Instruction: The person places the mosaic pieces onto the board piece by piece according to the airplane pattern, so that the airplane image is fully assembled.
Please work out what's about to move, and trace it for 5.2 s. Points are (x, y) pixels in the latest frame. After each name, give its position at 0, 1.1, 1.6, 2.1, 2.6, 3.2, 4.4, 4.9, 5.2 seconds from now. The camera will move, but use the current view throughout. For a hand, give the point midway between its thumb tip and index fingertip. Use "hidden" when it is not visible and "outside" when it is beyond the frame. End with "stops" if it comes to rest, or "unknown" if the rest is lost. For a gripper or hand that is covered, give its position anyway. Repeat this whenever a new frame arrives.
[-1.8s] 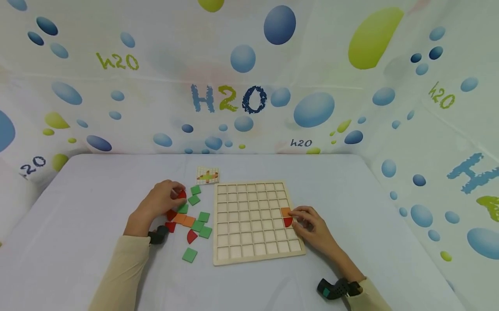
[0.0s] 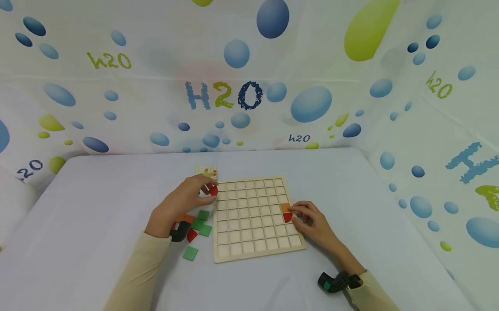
red quarter-circle mosaic piece: (214, 191) (241, 198) (251, 198) (260, 198) (267, 197) (272, 197) (280, 199) stops
left hand: (210, 193) (239, 199) (247, 200) (257, 200) (265, 199) (270, 199) (276, 197) stops

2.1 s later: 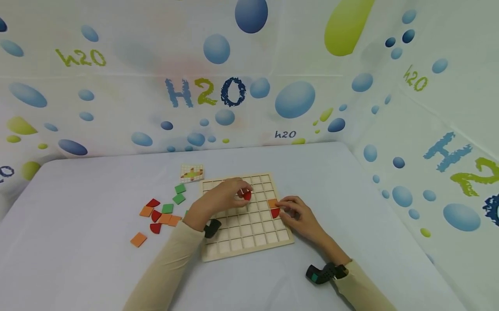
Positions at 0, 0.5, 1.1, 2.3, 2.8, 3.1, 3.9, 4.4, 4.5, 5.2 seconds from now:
red quarter-circle mosaic piece: (247, 195) (254, 195) (259, 195) (267, 196) stops
left hand: (244, 198) (252, 196) (257, 196) (263, 194) (264, 194) (263, 193) (265, 196) (262, 195) (261, 195) (255, 196)

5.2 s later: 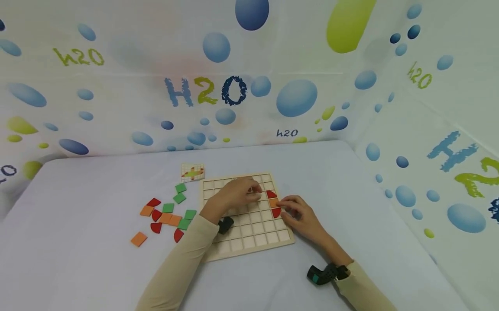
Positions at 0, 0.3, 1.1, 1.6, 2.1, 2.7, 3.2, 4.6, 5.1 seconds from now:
left hand: (255, 196) (251, 195) (236, 196) (224, 200) (211, 204) (199, 210) (191, 210) (172, 225) (171, 223)

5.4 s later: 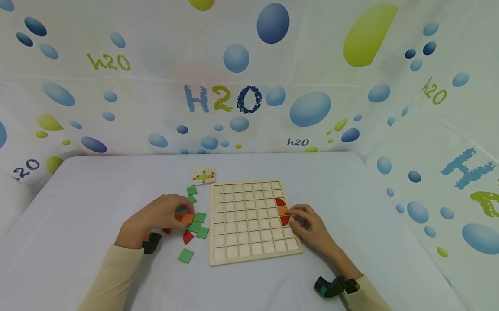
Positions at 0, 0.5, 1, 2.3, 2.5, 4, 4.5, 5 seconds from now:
orange square mosaic piece: (188, 219) (190, 215) (197, 215) (232, 213) (237, 212) (263, 210) (268, 210) (268, 210)
left hand: (183, 221) (187, 217) (193, 217) (231, 214) (235, 214) (260, 212) (264, 211) (265, 211)

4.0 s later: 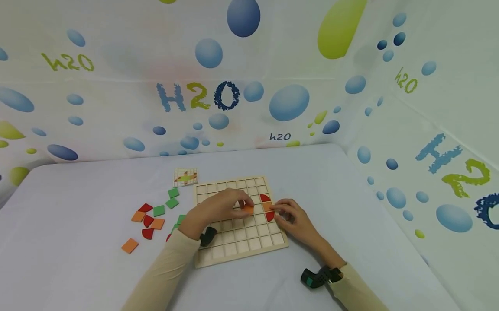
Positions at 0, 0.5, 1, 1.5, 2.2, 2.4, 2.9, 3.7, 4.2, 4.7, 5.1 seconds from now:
orange square mosaic piece: (248, 210) (253, 209) (254, 209) stops
left hand: (246, 212) (250, 210) (251, 210) (250, 209) (249, 210) (249, 211) (244, 211) (230, 212) (219, 219) (201, 216) (187, 219)

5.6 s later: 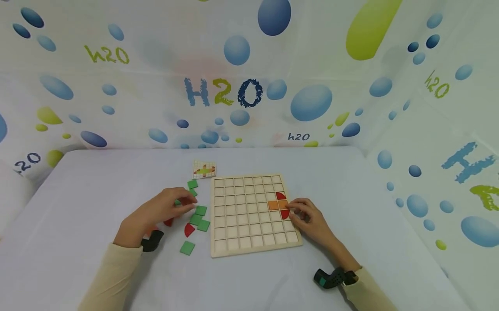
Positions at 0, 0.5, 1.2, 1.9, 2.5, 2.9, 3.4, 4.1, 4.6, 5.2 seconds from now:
orange square mosaic piece: hidden hidden (177, 213) (179, 211) (185, 212) (189, 211) (199, 209) (220, 206) (234, 209) (251, 213)
left hand: (190, 206) (180, 208) (174, 214) (176, 213) (182, 213) (186, 213) (195, 211) (217, 208) (231, 211) (249, 215)

